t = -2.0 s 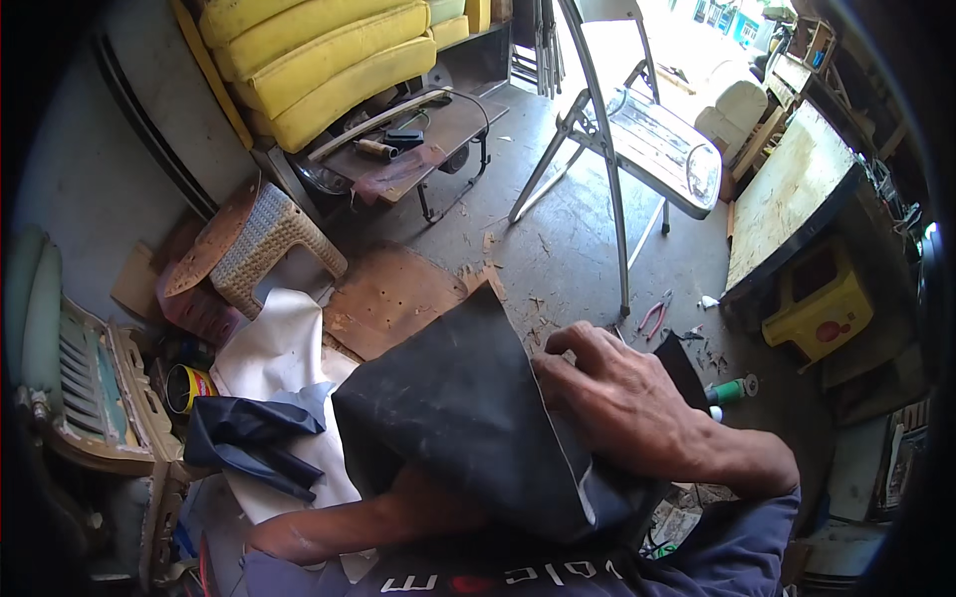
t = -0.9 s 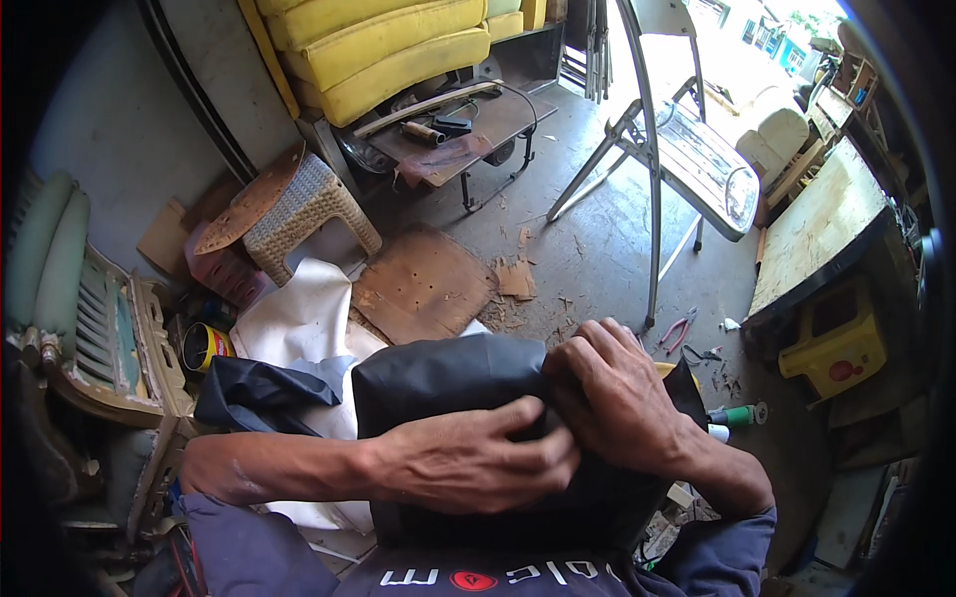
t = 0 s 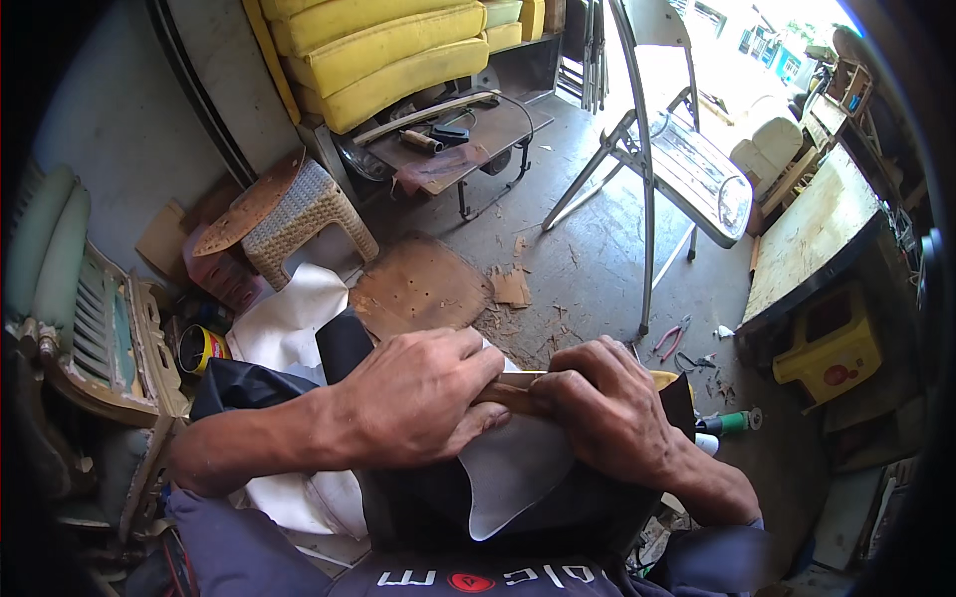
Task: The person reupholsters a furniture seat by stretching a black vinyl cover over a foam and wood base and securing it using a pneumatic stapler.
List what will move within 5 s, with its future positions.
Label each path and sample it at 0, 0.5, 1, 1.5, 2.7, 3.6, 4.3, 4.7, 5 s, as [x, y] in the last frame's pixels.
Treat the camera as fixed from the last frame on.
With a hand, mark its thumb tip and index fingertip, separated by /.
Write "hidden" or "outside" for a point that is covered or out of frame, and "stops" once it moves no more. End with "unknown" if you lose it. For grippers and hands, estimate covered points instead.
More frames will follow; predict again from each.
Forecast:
black vinyl cover: [500, 485] [500, 480] [503, 474] [509, 470] [501, 491] [518, 459] [519, 482] [530, 481] [530, 485]
foam and wood seat base: [515, 396] [511, 394] [534, 386] [528, 393] [545, 412] [519, 389] [546, 400] [558, 395] [553, 407]
left hand: [497, 414]/[481, 380] [477, 403]/[458, 373] [516, 393]/[488, 365] [514, 394]/[483, 374] [518, 370]/[481, 373] [449, 506]/[474, 473] [451, 387]/[441, 362] [449, 350]/[443, 347] [465, 360]/[455, 384]
right hand: [556, 407]/[548, 387] [551, 396]/[550, 376] [553, 386]/[552, 362] [555, 390]/[562, 370] [520, 372]/[535, 412] [518, 349]/[535, 386] [517, 350]/[532, 375] [522, 333]/[531, 372] [516, 354]/[515, 381]

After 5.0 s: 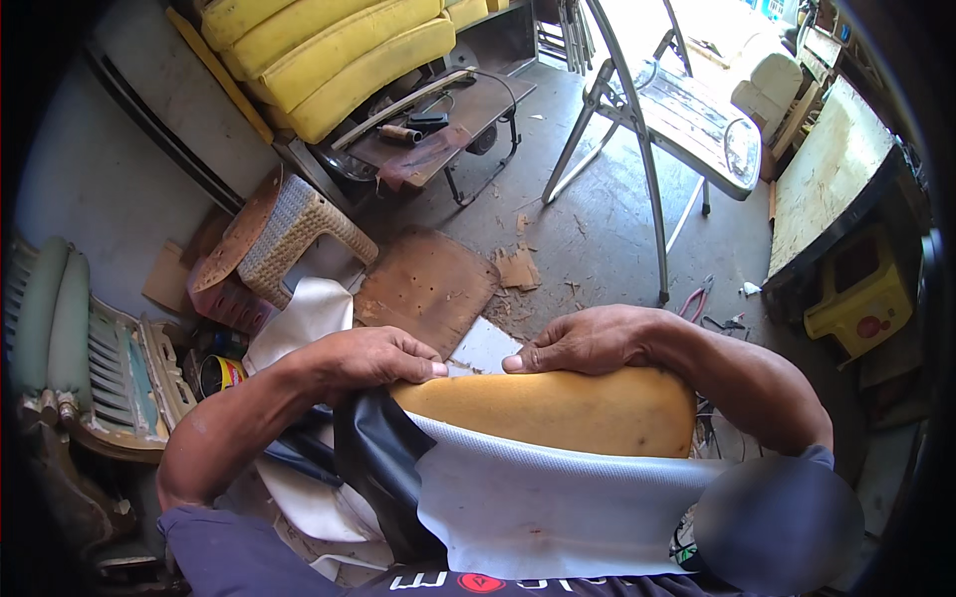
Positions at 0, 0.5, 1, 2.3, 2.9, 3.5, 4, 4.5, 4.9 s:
black vinyl cover: [530, 500] [517, 511] [532, 482] [512, 444] [523, 434] [531, 424] [521, 441] [537, 459] [546, 435]
foam and wood seat base: [553, 412] [499, 416] [500, 390] [690, 412] hidden hidden hidden hidden hidden
left hand: [450, 371]/[445, 395] [461, 376]/[452, 396] [442, 535]/[503, 555] [511, 369]/[502, 366] [529, 347]/[494, 358] [514, 406]/[518, 387] [450, 283]/[435, 252] [554, 373]/[504, 367] [578, 403]/[554, 440]
right hand: [498, 363]/[511, 385] [544, 419]/[536, 392] [500, 371]/[528, 361] [687, 360]/[675, 286] [693, 320]/[695, 322] [472, 521]/[463, 456] [569, 353]/[597, 355] [561, 348]/[585, 362] [611, 389]/[643, 402]

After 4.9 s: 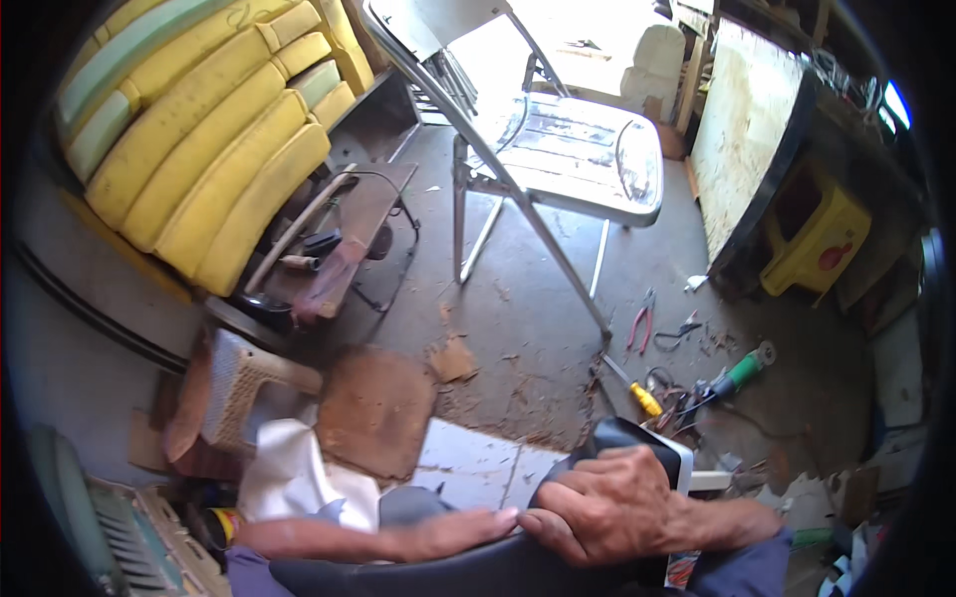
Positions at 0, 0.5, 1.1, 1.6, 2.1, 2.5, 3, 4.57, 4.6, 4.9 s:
black vinyl cover: [485, 560] [499, 573] [520, 497] [593, 495] [592, 485] [607, 490] [609, 490] [570, 530] [563, 539] [616, 363]
foam and wood seat base: hidden hidden hidden [501, 453] [487, 457] [503, 461] [503, 459] [491, 452] [494, 457] [543, 431]
blue pneumatic stapler: [676, 553] [676, 553] [676, 553] [676, 553] [649, 542] [709, 454] [668, 469] [656, 532] [651, 530] [647, 576]
left hand: [512, 523]/[508, 548] [564, 544]/[565, 556] [543, 529]/[535, 532] [589, 452]/[569, 474] [589, 450]/[571, 458] [604, 454]/[586, 463] [610, 458]/[594, 463] [646, 449]/[615, 472] [649, 458]/[615, 480] [348, 374]/[392, 366]
right hand: [529, 518]/[570, 514] [538, 506]/[596, 492] [480, 560]/[507, 505] [651, 456]/[638, 438] [651, 549]/[658, 530] [697, 479]/[701, 463] [688, 482]/[695, 470] [652, 541]/[667, 515] [647, 543]/[663, 518] [764, 440]/[748, 413]

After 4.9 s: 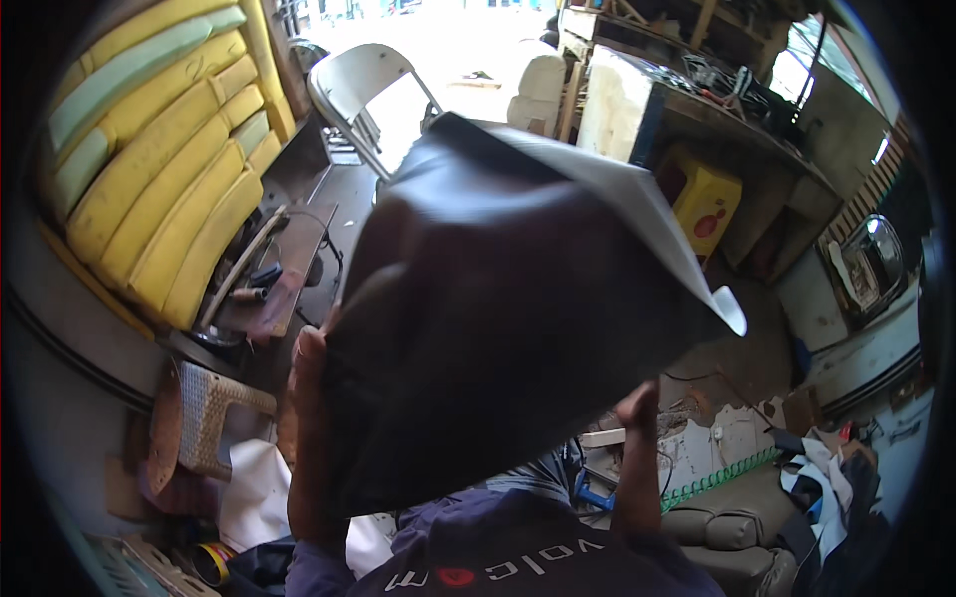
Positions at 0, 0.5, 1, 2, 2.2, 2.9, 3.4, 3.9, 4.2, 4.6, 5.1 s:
black vinyl cover: [500, 313] [465, 438] [434, 509] [439, 530] [439, 530] [439, 535] [425, 526] [424, 520] [428, 520] [436, 506] [431, 531]
foam and wood seat base: [462, 371] [500, 349] [417, 447] [410, 474] [408, 476] [411, 482] [400, 476] [394, 473] [399, 471] [399, 472] [413, 485]
left hand: [333, 330]/[359, 322] [344, 452]/[346, 455] [407, 496]/[392, 454] [394, 489]/[371, 471] [404, 497]/[386, 482] [396, 496]/[376, 484] [377, 474]/[362, 477] [378, 463]/[369, 479] [379, 462]/[366, 488] [397, 498]/[373, 491] [391, 513]/[373, 510]
right hand: [649, 362]/[632, 348] [550, 367]/[556, 348] [460, 456]/[435, 426] [441, 452]/[426, 442] [441, 459]/[430, 450] [430, 472]/[433, 458] [413, 456]/[424, 441] [423, 452]/[422, 442] [413, 460]/[429, 441] [402, 458]/[424, 448] [404, 460]/[427, 456]

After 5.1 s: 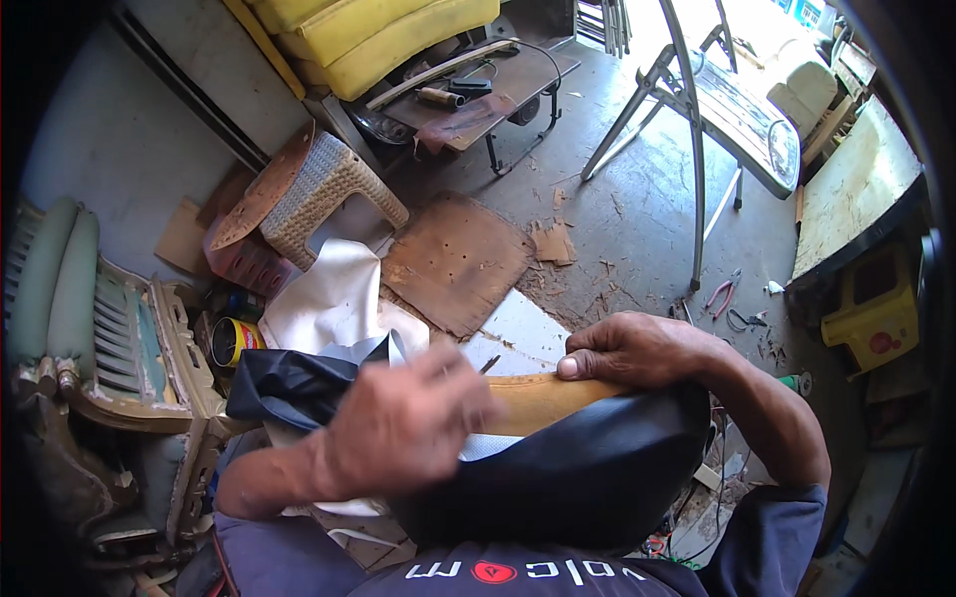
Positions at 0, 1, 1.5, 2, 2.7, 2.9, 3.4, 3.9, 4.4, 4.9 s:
black vinyl cover: [523, 478] [527, 461] [552, 474] [538, 457] [546, 431] [546, 407] [553, 402] [547, 415] [534, 491] [664, 545]
foam and wood seat base: [538, 403] [525, 377] [535, 400] hidden hidden hidden hidden hidden hidden hidden
left hand: [495, 427]/[473, 408] [503, 357]/[482, 369] [507, 499]/[494, 401] [501, 351]/[495, 347] [383, 186]/[384, 186] [457, 236]/[441, 230] [558, 308]/[495, 309] [559, 317]/[495, 346] [515, 465]/[496, 491] [616, 483]/[669, 464]
right hand: [558, 367]/[574, 375] [564, 360]/[569, 368] [565, 372]/[578, 360] [605, 367]/[621, 369] [634, 364]/[654, 366] [636, 337]/[655, 341] [620, 327]/[642, 332] [600, 339]/[622, 356] [595, 453]/[595, 476] [628, 522]/[635, 523]

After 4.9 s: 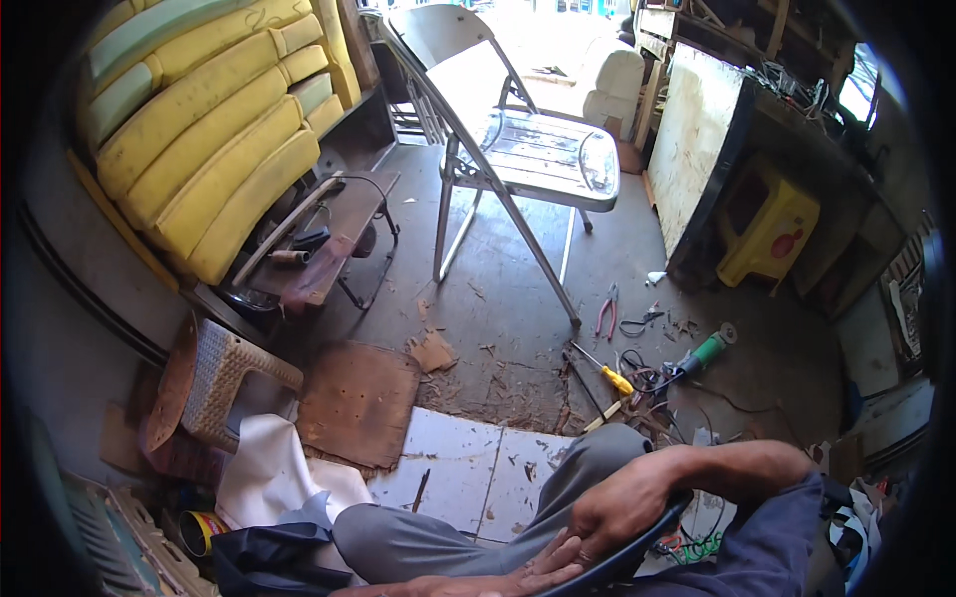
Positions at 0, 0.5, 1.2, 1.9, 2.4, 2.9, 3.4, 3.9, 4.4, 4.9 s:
black vinyl cover: [620, 564] [590, 499] [612, 429] [624, 446] [628, 452] [630, 458] [637, 455] [640, 445] stops
blue pneumatic stapler: hidden hidden hidden [625, 513] [680, 463] [675, 450] [678, 475] [675, 486] [690, 394] [688, 395]
left hand: [528, 544]/[583, 503] [525, 496]/[575, 433] [607, 424]/[603, 380] [611, 446]/[612, 408] [617, 444]/[620, 407] [618, 448]/[622, 412] [667, 399]/[645, 375] [648, 382]/[645, 373] stops
right hand: [574, 562]/[592, 556] [603, 491]/[582, 496] [594, 383]/[599, 381] [627, 526]/[636, 508] [684, 473]/[683, 458] [684, 459]/[676, 439] [682, 483]/[684, 469] [681, 497]/[679, 476] [699, 405]/[703, 397] [703, 410]/[711, 402]

